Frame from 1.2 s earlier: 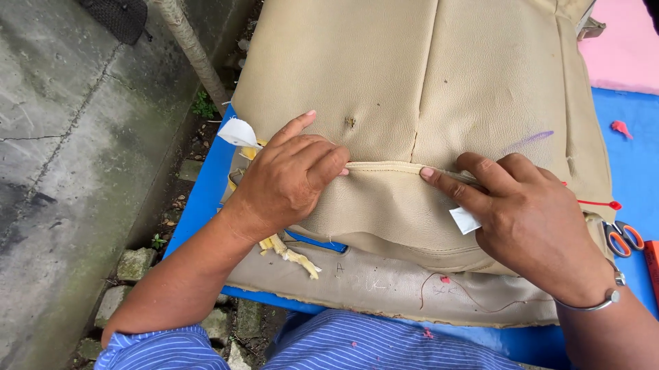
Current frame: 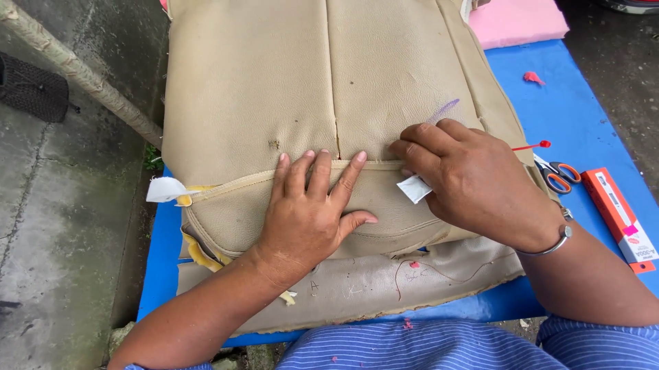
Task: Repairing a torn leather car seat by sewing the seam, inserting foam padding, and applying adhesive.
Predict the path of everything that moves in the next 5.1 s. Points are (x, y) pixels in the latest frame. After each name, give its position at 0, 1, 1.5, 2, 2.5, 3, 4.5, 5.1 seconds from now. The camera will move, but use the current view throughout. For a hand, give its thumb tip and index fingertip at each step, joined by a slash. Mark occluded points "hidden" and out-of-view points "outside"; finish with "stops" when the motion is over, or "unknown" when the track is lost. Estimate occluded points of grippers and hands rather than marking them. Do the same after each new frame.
small white adhesive tube: (416, 188) (455, 185) (616, 104) (582, 145) (559, 173) (542, 193) stops
yellow utility knife: hidden hidden hidden hidden hidden (576, 174) (418, 133) (388, 139)
left hand: (377, 217)/(362, 156) (380, 219)/(363, 156) (378, 217)/(384, 171) stops
right hand: (442, 180)/(395, 146) (497, 177)/(443, 164) (552, 119)/(569, 71) (574, 176)/(558, 163) (540, 225)/(540, 219) (606, 182)/(614, 182) (429, 138)/(426, 126) (423, 163)/(398, 114)

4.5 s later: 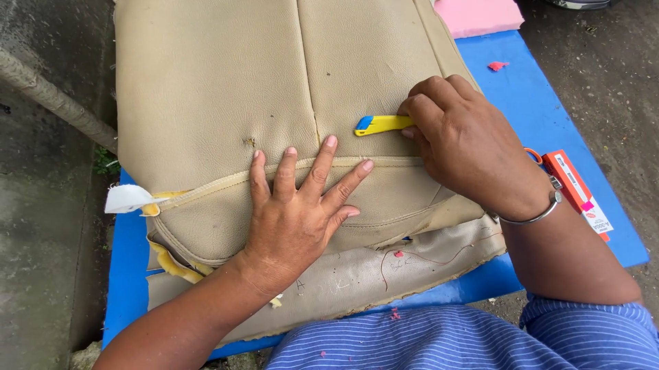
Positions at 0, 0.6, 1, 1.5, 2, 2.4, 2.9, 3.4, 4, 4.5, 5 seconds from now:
yellow utility knife: (399, 122) (372, 128) (356, 158) (440, 122) (421, 131) (438, 166) (446, 196) (437, 214) (424, 208) (502, 198) (471, 185)
right hand: (410, 127)/(407, 114) (408, 152)/(382, 102) (367, 149)/(368, 140) (402, 135)/(406, 126) (383, 146)/(378, 132) (398, 154)/(402, 152) (414, 173)/(422, 174) (409, 191)/(415, 194) (400, 189)/(405, 190) (482, 167)/(469, 154) (457, 150)/(454, 159)

